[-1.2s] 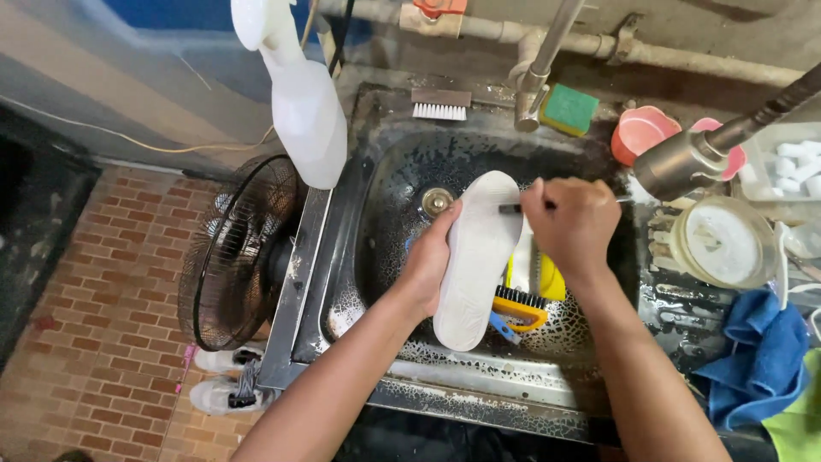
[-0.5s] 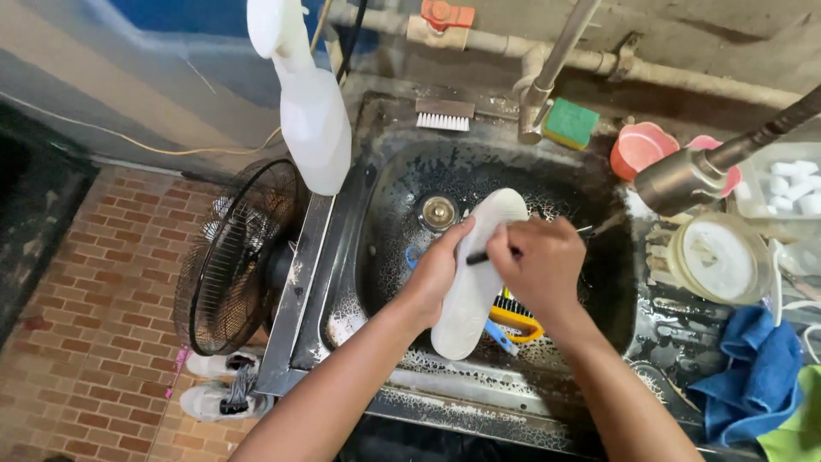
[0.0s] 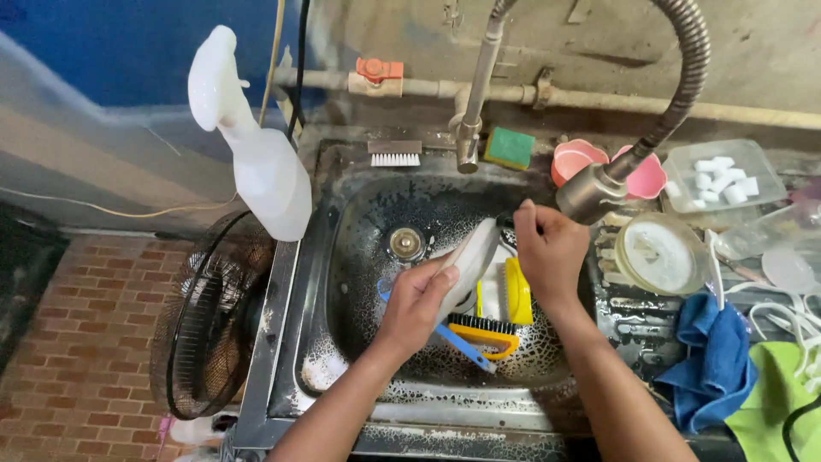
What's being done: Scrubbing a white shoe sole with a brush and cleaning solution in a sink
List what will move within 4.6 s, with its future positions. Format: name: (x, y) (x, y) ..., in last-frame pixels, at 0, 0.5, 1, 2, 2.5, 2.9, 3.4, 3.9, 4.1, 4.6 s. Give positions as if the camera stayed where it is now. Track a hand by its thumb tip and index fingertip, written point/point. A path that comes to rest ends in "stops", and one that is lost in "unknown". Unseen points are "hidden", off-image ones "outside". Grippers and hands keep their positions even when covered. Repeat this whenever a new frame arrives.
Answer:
white shoe: (467, 266) (465, 268) (461, 268) (452, 307) (458, 315) (449, 301) (454, 257) (505, 256) (544, 263) (504, 245)
small black brush: (508, 226) (501, 232) (508, 233) (535, 214) (507, 261) (497, 242) (467, 227) (577, 238) (635, 228) (589, 232)
left hand: (453, 271)/(472, 270) (461, 275)/(472, 255) (456, 277)/(467, 248) (454, 255)/(472, 266) (469, 253)/(482, 270) (450, 237)/(461, 262) (454, 250)/(445, 224) (499, 268)/(487, 246) (541, 277)/(529, 248) (485, 242)/(479, 229)
right hand: (528, 206)/(531, 252) (521, 209)/(532, 250) (527, 208)/(534, 240) (545, 204)/(550, 234) (510, 226)/(538, 262) (510, 211)/(526, 245) (466, 202)/(480, 153) (586, 214)/(571, 262) (642, 211)/(624, 251) (597, 211)/(588, 256)

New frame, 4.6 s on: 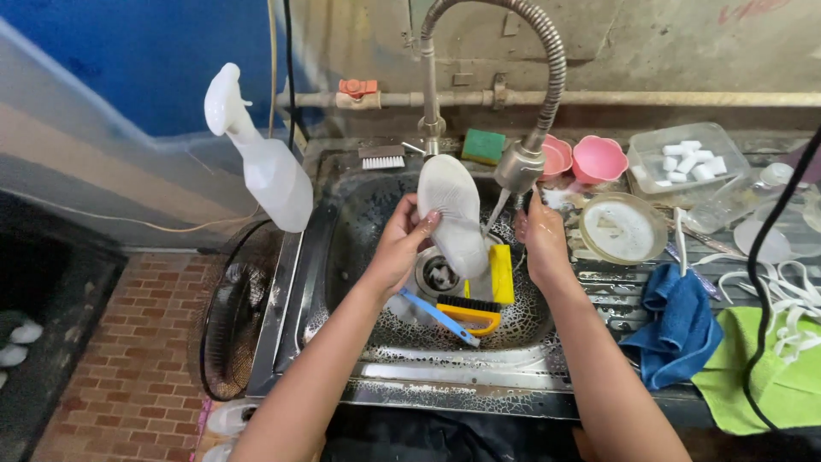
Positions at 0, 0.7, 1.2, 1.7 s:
white shoe: (453, 216) (364, 219) (382, 217) (371, 232)
small black brush: (527, 203) (400, 153) (421, 215) (417, 236)
metal faucet lever: (417, 149) (397, 143) (421, 146) (421, 146)
left hand: (436, 213)/(433, 204) (336, 209)/(338, 207) (340, 207)/(351, 196) (337, 210)/(383, 204)
right hand: (533, 184)/(528, 223) (403, 137)/(392, 153) (407, 224)/(407, 220) (388, 257)/(391, 218)

